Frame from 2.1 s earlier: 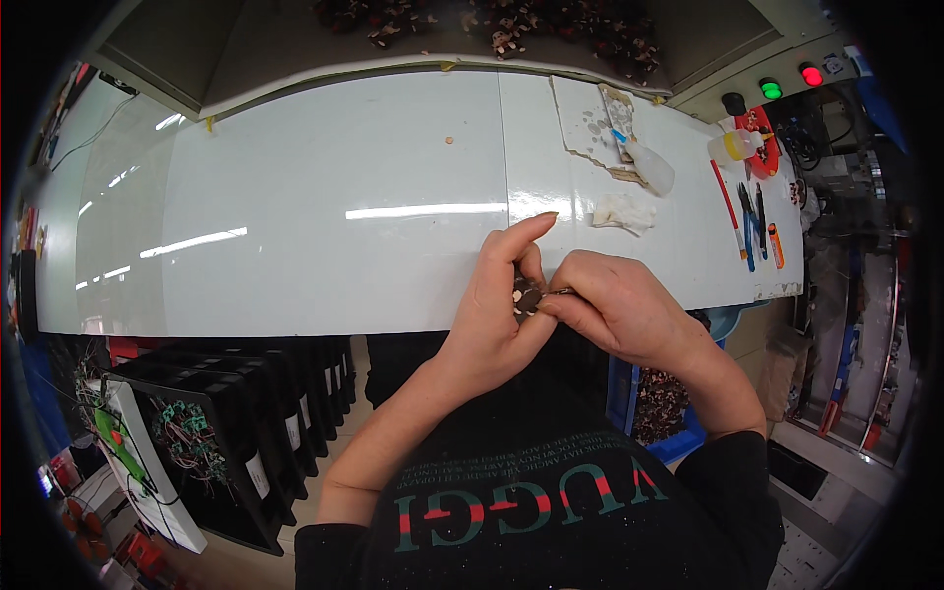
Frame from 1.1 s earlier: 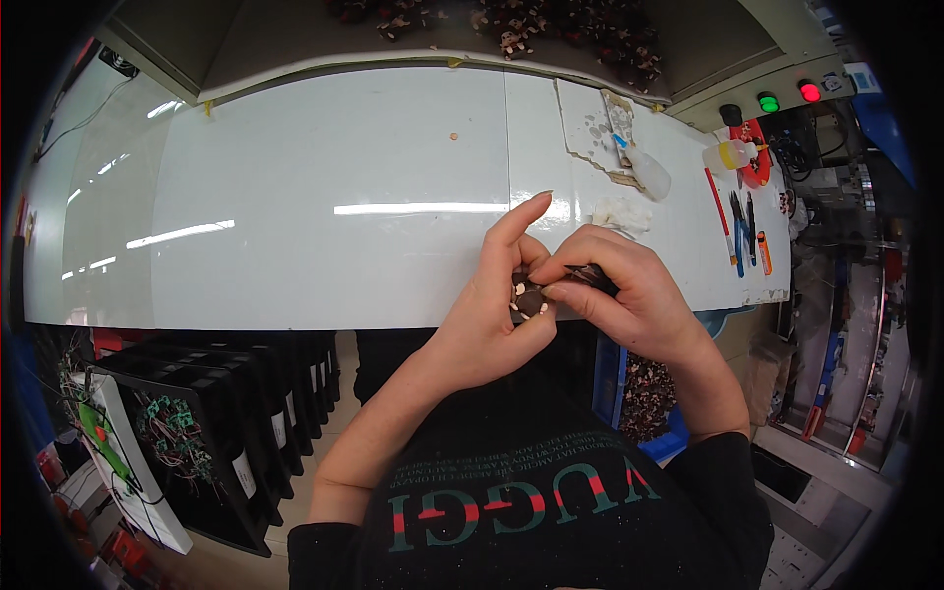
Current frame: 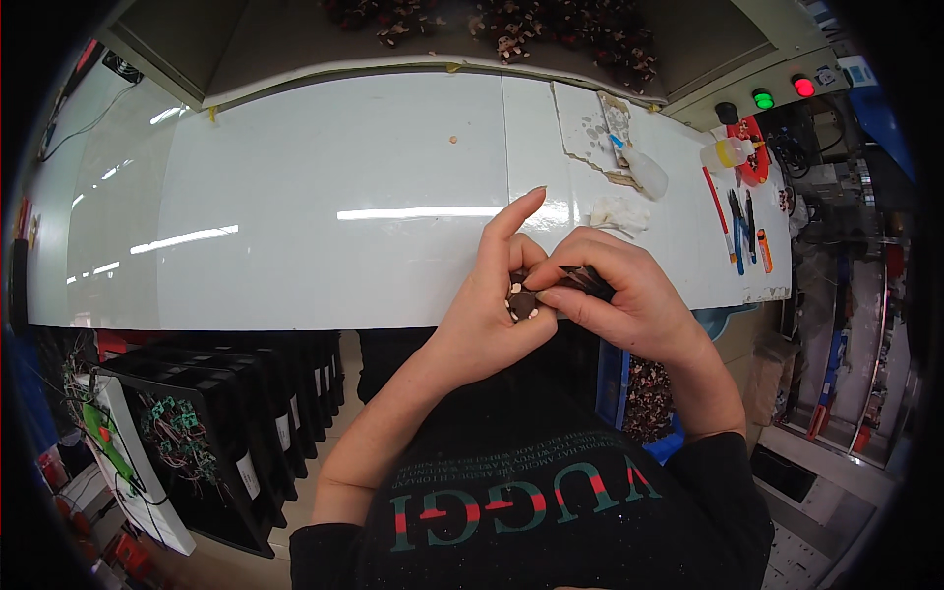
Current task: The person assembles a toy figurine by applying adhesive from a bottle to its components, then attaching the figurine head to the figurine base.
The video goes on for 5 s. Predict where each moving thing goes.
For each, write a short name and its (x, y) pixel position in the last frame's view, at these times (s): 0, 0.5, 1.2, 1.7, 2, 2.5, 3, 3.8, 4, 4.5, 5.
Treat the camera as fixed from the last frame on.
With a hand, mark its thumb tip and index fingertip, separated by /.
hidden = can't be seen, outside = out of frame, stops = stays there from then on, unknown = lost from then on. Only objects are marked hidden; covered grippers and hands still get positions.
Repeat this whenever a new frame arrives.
small brown-haired toy figurine: (522, 301) (521, 297) (514, 287) (513, 289) (513, 289) (518, 293) (518, 293) (483, 275) (492, 275) (520, 285) (542, 277)
black craft knife: (584, 279) (593, 252) (599, 265) (603, 262) (604, 264) (608, 270) (610, 269) (557, 263) (562, 263) (597, 255) (650, 232)
left hand: (543, 307)/(532, 192) (549, 308)/(536, 189) (536, 304)/(534, 191) (533, 307)/(533, 194) (534, 306)/(532, 194) (534, 305)/(532, 195) (537, 306)/(534, 198) (520, 294)/(510, 183) (523, 295)/(515, 186) (552, 292)/(528, 182) (550, 281)/(568, 203)
right hand: (553, 302)/(542, 284) (566, 270)/(568, 259) (542, 295)/(559, 271) (543, 299)/(566, 271) (542, 297)/(564, 270) (548, 300)/(563, 275) (546, 298)/(566, 273) (525, 279)/(517, 256) (525, 276)/(517, 253) (560, 267)/(547, 253) (629, 232)/(632, 217)

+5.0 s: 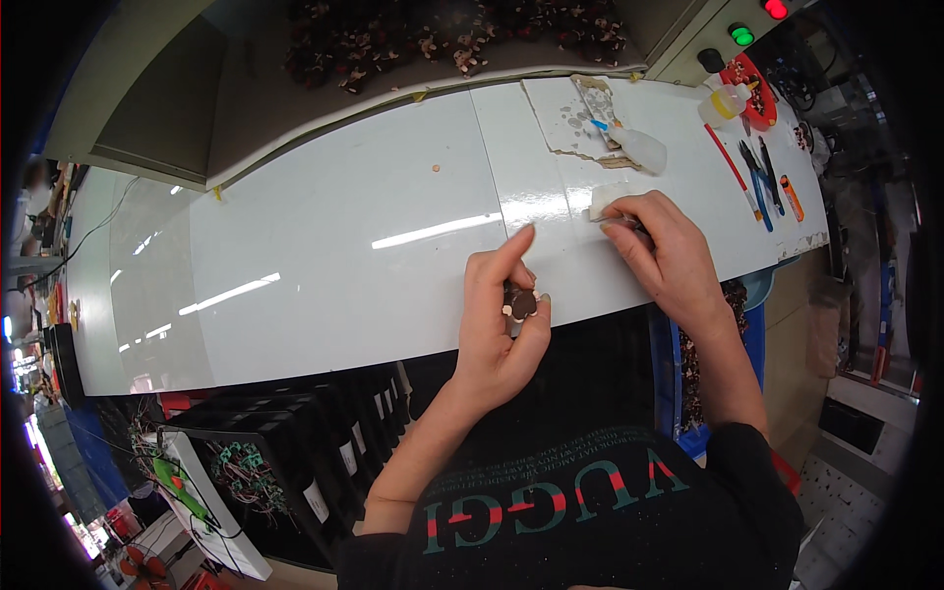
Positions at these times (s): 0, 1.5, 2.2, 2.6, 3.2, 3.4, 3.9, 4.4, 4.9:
small brown-haired toy figurine: (521, 304) (539, 290) (529, 306) (528, 304) (537, 294) (540, 297) (545, 297) (545, 286) (743, 311)
black craft knife: (634, 230) (663, 215) stops
red-handled paintbrush: (733, 168) (704, 161) (661, 258) (649, 263) (659, 237) (636, 255) (659, 232) (630, 222) (714, 286)
left hand: (536, 303)/(528, 228) (556, 285)/(561, 263) (553, 304)/(553, 286) (554, 305)/(557, 271) (558, 299)/(567, 227) (562, 297)/(571, 223) (566, 302)/(570, 220) (569, 297)/(530, 195) (590, 348)/(632, 282)
right hand: (615, 233)/(616, 215) (743, 194)/(743, 178) (588, 283)/(594, 263) (578, 290)/(578, 268) (596, 259)/(598, 242) (586, 281)/(589, 264) (611, 255)/(613, 234) (618, 255)/(600, 228) (737, 331)/(744, 300)

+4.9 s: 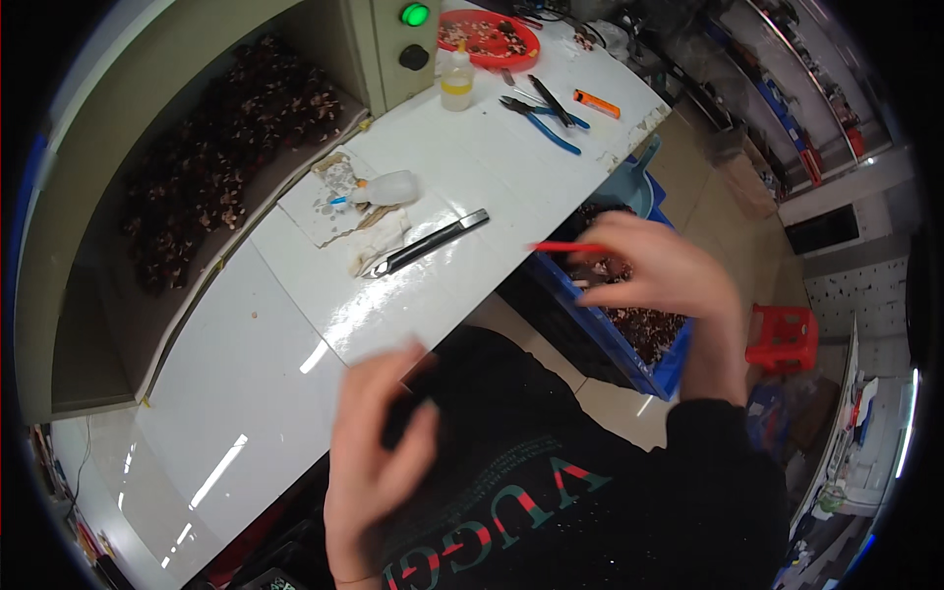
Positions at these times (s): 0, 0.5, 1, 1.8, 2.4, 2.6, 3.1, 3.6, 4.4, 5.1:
black craft knife: (426, 243) (426, 243) (403, 231) (401, 196) (396, 212) (396, 212) (396, 212) (472, 224) (416, 177) (416, 177)
red-handled paintbrush: (572, 248) (503, 121) (523, 127) stops
small toy figurine with red bow: hidden hidden hidden (246, 309) (319, 356) (318, 357) (328, 363) (326, 364) (335, 359) (340, 358)
left hand: (423, 418)/(413, 350) outside (159, 237)/(149, 206) (261, 322)/(241, 281) (310, 378)/(293, 327) (318, 378)/(290, 327) (322, 383)/(298, 330) (322, 385)/(301, 329) (333, 380)/(303, 335) (337, 374)/(309, 333)
right hand: (590, 295)/(585, 257) (523, 134)/(517, 109) (435, 225)/(430, 201) (405, 283)/(393, 255) (341, 384)/(326, 350) (339, 382)/(323, 349) (386, 310)/(361, 296) (491, 223)/(474, 207) (357, 387)/(331, 347) (361, 382)/(343, 352)

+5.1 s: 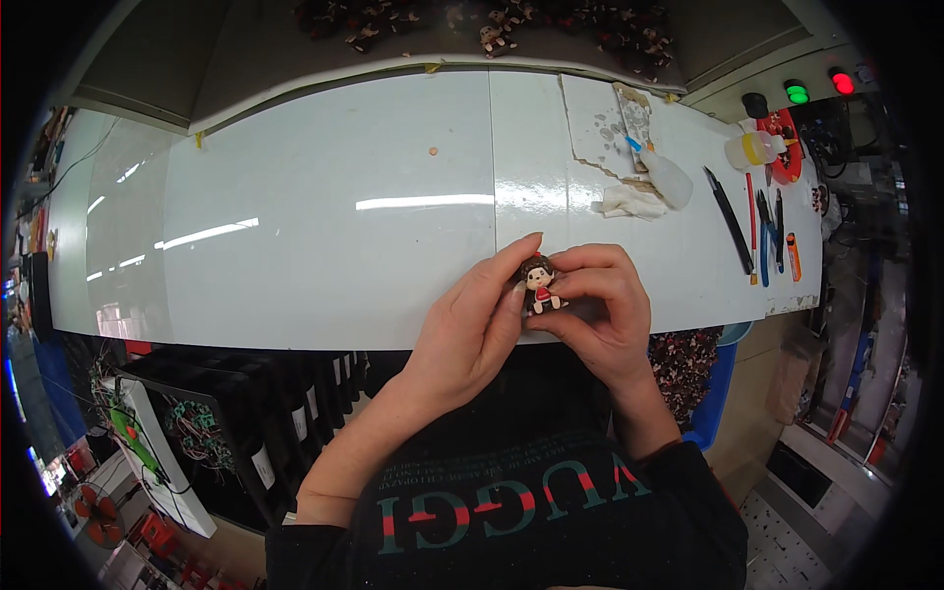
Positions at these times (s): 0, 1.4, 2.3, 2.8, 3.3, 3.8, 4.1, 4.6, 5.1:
small toy figurine with red bow: (540, 285) (529, 289) (488, 273) (475, 275) (522, 281) (533, 278) (513, 276) (499, 276) (501, 279)
glue bottle with blue nozzle: (667, 177) (667, 177) (667, 177) (641, 171) (717, 217) (659, 296) (648, 298) (631, 293) (623, 286)
crumpled white tissue: (633, 202) (633, 202) (618, 225) (581, 219) stops
left hand: (518, 294)/(531, 234) (510, 301)/(524, 236) (469, 270)/(482, 220) (460, 279)/(479, 218) (521, 305)/(528, 222) (532, 314)/(542, 234) (499, 278)/(529, 229) (480, 268)/(518, 235) (488, 269)/(519, 239)
right hand: (530, 319)/(555, 285) (524, 322)/(546, 297) (635, 241)/(630, 217) (621, 182)/(643, 148) (701, 218)/(716, 189) (627, 327)/(651, 267) (613, 335)/(638, 276) (595, 330)/(618, 276) (586, 318)/(612, 270)

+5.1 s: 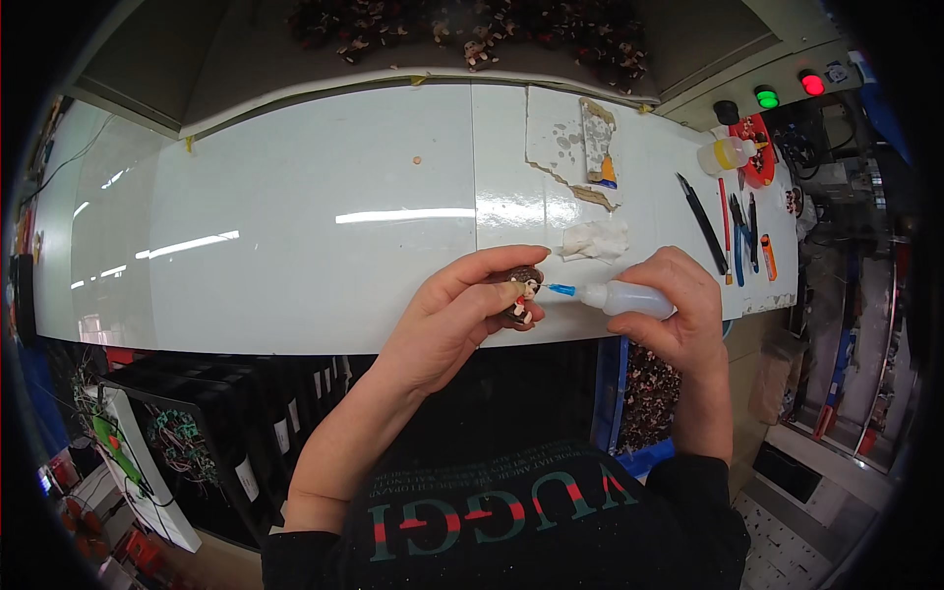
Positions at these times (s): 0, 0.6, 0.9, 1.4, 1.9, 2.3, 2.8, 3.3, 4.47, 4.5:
small toy figurine with red bow: (524, 295) (522, 296) (526, 296) (541, 287) (546, 276) (543, 270) (548, 266) (648, 269) stops
glue bottle with blue nozzle: (622, 299) (622, 302) (621, 302) (640, 183) (630, 174) stops
crumpled white tissue: (593, 242) (593, 242) (593, 242) (593, 242) (593, 242) (593, 242) (593, 242) (630, 217) (585, 251) (574, 246)
left hand: (513, 286)/(539, 256) (512, 288)/(539, 256) (518, 290)/(548, 257) (546, 321)/(548, 246) (550, 303)/(546, 240) (546, 300)/(539, 238) (553, 296)/(544, 237) (606, 248)/(625, 228) (588, 265)/(619, 249) (579, 258)/(606, 240)
right hand: (602, 330)/(625, 285) (600, 331)/(626, 288) (608, 333)/(637, 288) (660, 193)/(655, 179) (544, 305)/(564, 256) (523, 277)/(550, 243) (530, 279)/(558, 243) (621, 276)/(660, 254) (631, 280)/(659, 260) (632, 280)/(660, 260)

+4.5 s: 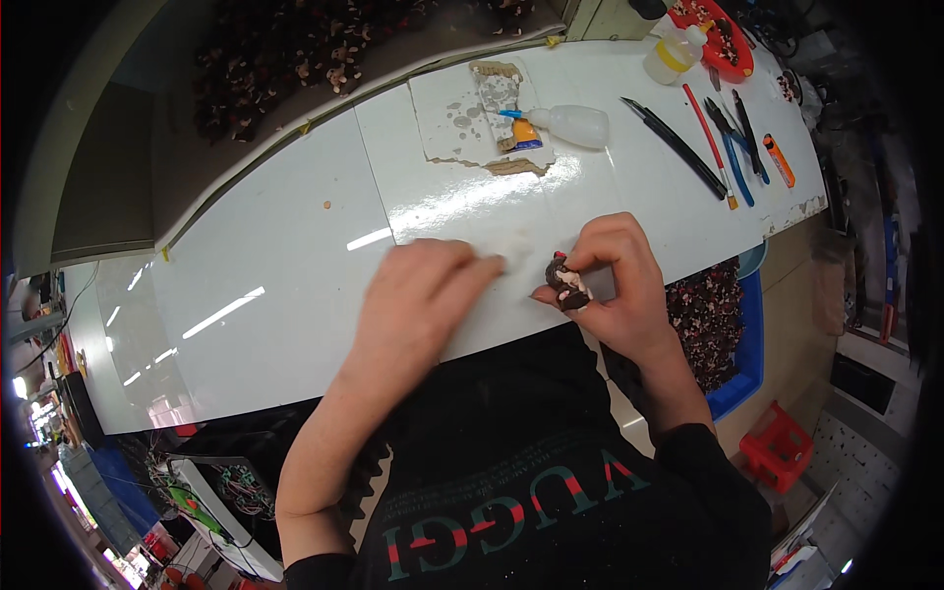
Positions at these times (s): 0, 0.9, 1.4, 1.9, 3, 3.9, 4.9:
small toy figurine with red bow: (568, 282) (438, 312) (428, 315) (423, 320) (379, 326) (367, 335) (367, 339)
glue bottle with blue nozzle: (574, 125) (574, 125) (574, 125) (574, 125) (574, 125) (620, 180) (578, 288)
crumpled white tissue: (504, 248) (359, 214) stops
left hand: (461, 290)/(488, 257) (465, 348)/(440, 265) (449, 345)/(422, 247) (446, 354)/(422, 255) (400, 363)/(380, 280) (389, 371)/(360, 297) (388, 371)/(364, 302)
right hand: (549, 292)/(573, 259) (446, 320)/(432, 290) (441, 313)/(421, 285) (444, 320)/(418, 291) (456, 297)/(448, 290) (499, 237)/(519, 187) (447, 370)/(453, 314)

